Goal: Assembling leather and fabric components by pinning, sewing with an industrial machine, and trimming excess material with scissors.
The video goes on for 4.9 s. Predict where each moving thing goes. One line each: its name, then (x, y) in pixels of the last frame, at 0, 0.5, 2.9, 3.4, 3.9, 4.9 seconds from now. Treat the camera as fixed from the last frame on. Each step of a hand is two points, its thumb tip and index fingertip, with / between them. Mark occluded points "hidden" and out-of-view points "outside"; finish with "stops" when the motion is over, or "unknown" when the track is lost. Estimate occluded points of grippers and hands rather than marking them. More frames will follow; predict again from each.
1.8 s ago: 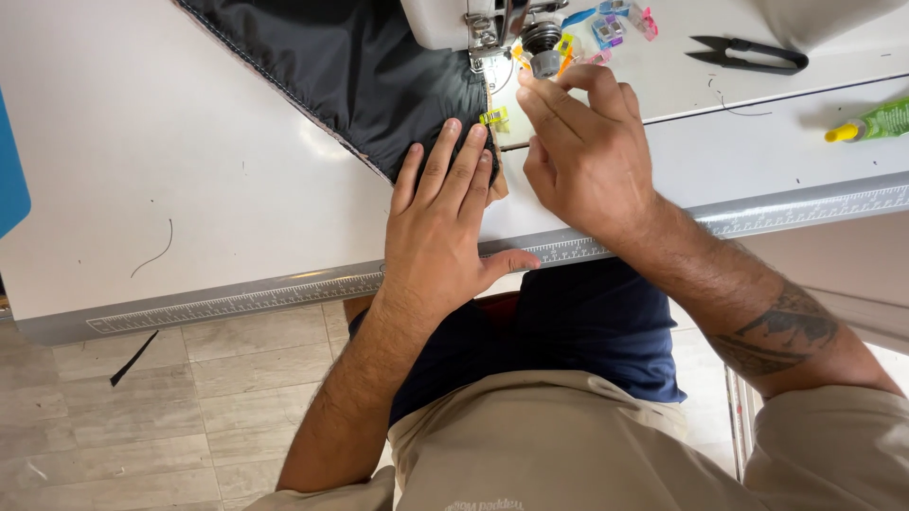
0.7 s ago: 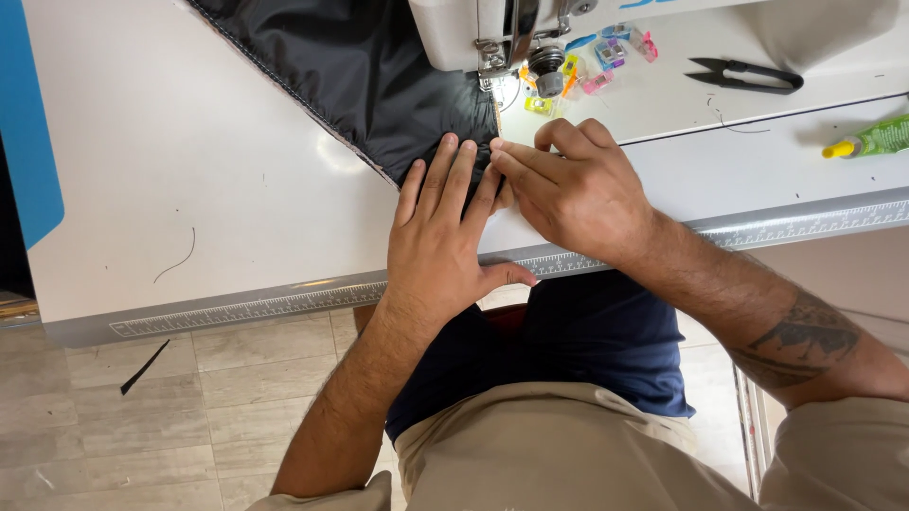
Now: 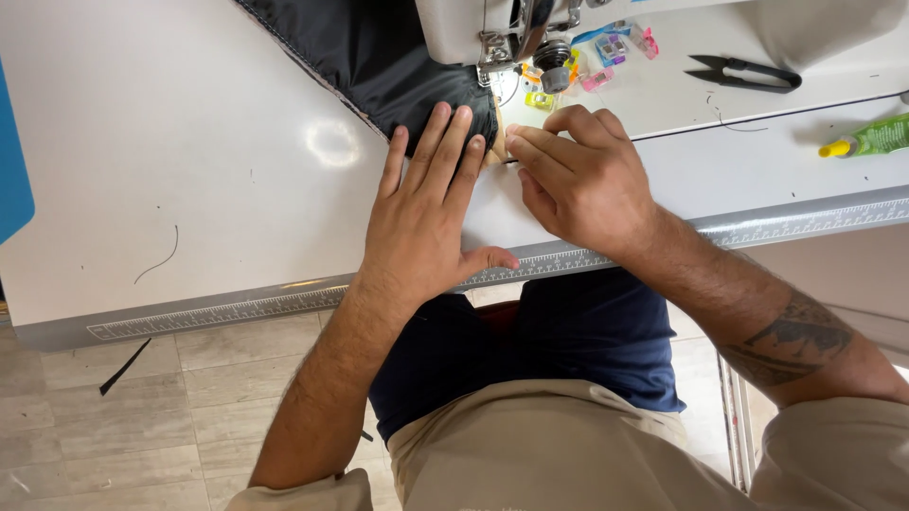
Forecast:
black fabric and tan leather panel: (372, 60) (369, 57) outside (71, 121) (124, 124) (82, 216)
black thread snips: (744, 74) (744, 74) (744, 74) (744, 74) (732, 89) (413, 230)
left hand: (532, 267)/(479, 138) (517, 260)/(480, 153) (452, 122)/(451, 105) (285, 253)/(296, 245) (324, 214)/(340, 222) (368, 225)/(376, 235)
right hand: (530, 160)/(511, 136) (510, 178)/(493, 145) unknown

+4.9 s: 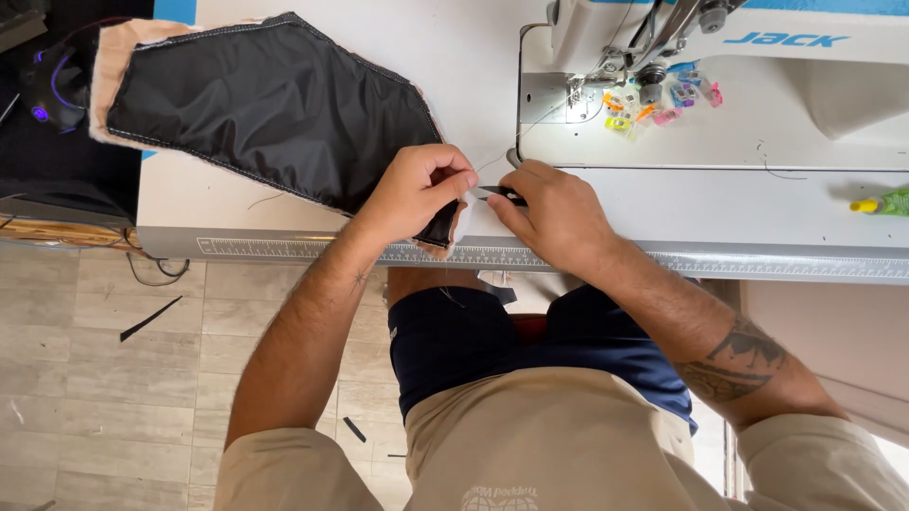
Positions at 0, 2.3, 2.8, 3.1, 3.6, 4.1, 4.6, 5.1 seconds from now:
black fabric and tan leather panel: (270, 116) (243, 287) outside outside outside outside outside outside
left hand: (470, 179)/(475, 188) (326, 379)/(318, 347) outside outside outside outside outside outside
right hand: (495, 193)/(503, 187) outside unknown

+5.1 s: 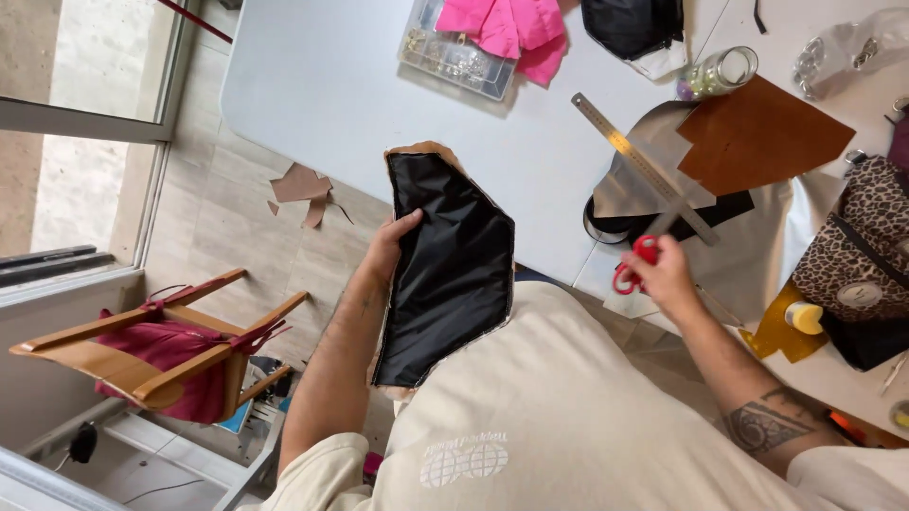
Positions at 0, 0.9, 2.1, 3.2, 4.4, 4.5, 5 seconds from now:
black fabric and tan leather panel: (447, 263) (256, 322) (364, 256) (352, 282) (281, 316) stops
red-handled scissors: (646, 248) (403, 262) (453, 212) (437, 208) (431, 215) (426, 208) (425, 179)
left hand: (420, 213)/(423, 199) (229, 232)/(253, 219) (378, 156)/(379, 157) (378, 187)/(362, 192) (352, 215)/(330, 214) (355, 217)/(332, 215) (360, 219)/(347, 216)
right hand: (628, 254)/(645, 249) (400, 316)/(395, 270) (427, 233)/(451, 233) (412, 237)/(438, 234) (420, 243)/(428, 227) (419, 242)/(422, 224) (406, 212)/(415, 199)

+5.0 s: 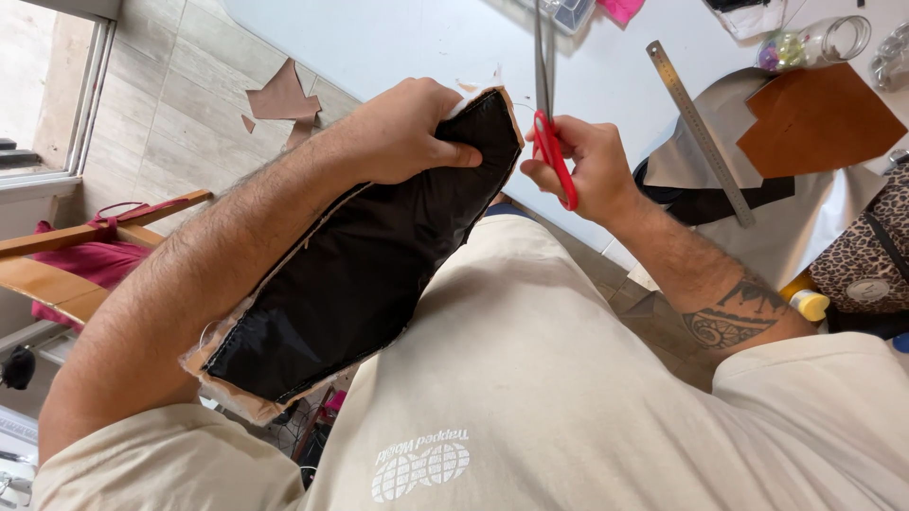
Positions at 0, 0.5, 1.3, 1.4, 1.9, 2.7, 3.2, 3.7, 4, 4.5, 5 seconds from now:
black fabric and tan leather panel: (362, 263) (359, 265) (354, 115) (350, 89) (294, 66) (305, 53) (282, 52) (246, 36) (305, 46) (405, 69) (411, 114)
red-handled scissors: (545, 122) (556, 128) (587, 93) (562, 94) (509, 174) (507, 180) (503, 180) (504, 177) (540, 128) (519, 103) (515, 121)
left hand: (473, 161)/(454, 155) (473, 170)/(450, 159) (256, 194)/(361, 142) (298, 198)/(354, 147) (339, 150)/(292, 134) (364, 143)/(307, 119) (354, 150)/(297, 128) (331, 148)/(275, 133) (361, 162)/(310, 135) (327, 110)/(269, 15) outside
right hand: (523, 160)/(532, 145) (543, 166)/(557, 128) (538, 131)/(545, 109) (512, 138)/(522, 111) (492, 214)/(494, 197) (493, 226)/(498, 201) (489, 217)/(503, 187) (497, 207)/(506, 191) (497, 169)/(503, 134) (491, 153)/(525, 145) (486, 180)/(506, 146)

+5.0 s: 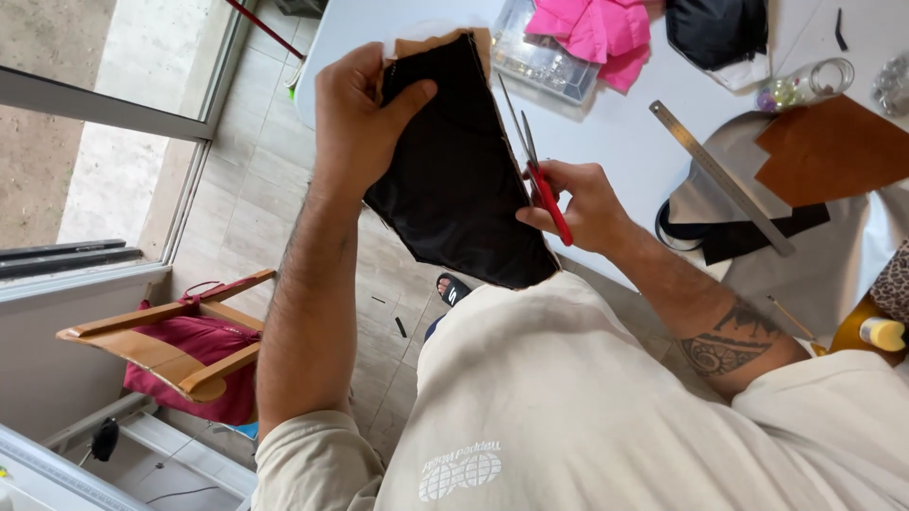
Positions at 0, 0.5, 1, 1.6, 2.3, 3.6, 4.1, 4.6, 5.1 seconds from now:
black fabric and tan leather panel: (452, 170) (510, 183) (513, 186) (465, 209) (415, 270) (432, 255) (429, 253) (416, 262) (423, 278)
red-handled scissors: (534, 170) (559, 135) (562, 138) (566, 127) (545, 235) (518, 227) (511, 222) (533, 227) (543, 230)
left hand: (428, 84)/(382, 101) (496, 105)/(476, 106) (501, 117)/(462, 129) (468, 150)/(427, 141) (426, 206)/(417, 211) (446, 183)/(434, 186) (438, 181)/(426, 186) (438, 187)/(416, 198) (463, 205)/(430, 219)
right hand: (515, 219)/(529, 191) (520, 185)/(552, 141) (531, 179)/(555, 147) (523, 178)/(533, 135) (545, 273)/(541, 253) (507, 265)/(498, 252) (498, 260)/(491, 248) (532, 258)/(528, 247) (548, 266)/(549, 249)

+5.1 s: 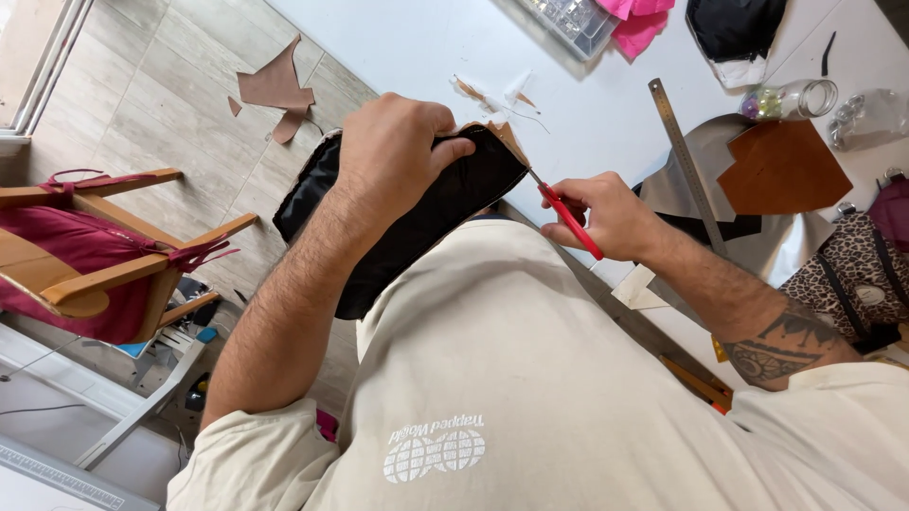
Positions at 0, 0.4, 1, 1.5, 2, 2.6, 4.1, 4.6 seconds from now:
black fabric and tan leather panel: (405, 220) (406, 218) (413, 225) (424, 226) (449, 185) (332, 71) (337, 2) (343, 22)
red-handled scissors: (547, 192) (549, 192) (547, 196) (552, 185) (538, 139) (529, 128) (538, 187) (534, 178)
left hand: (469, 144)/(427, 151) (473, 147)/(431, 153) (480, 160)/(465, 148) (488, 169)/(475, 161) (489, 154)/(474, 102) (415, 149)/(423, 104) (486, 125)/(462, 77) (482, 135)/(460, 89)
right hand: (544, 232)/(547, 214) (550, 232)/(552, 215) (542, 231)/(544, 209) (545, 215)/(551, 205) (509, 183)/(525, 173) (473, 183)/(483, 154) (520, 220)/(524, 206) (518, 212)/(525, 191)

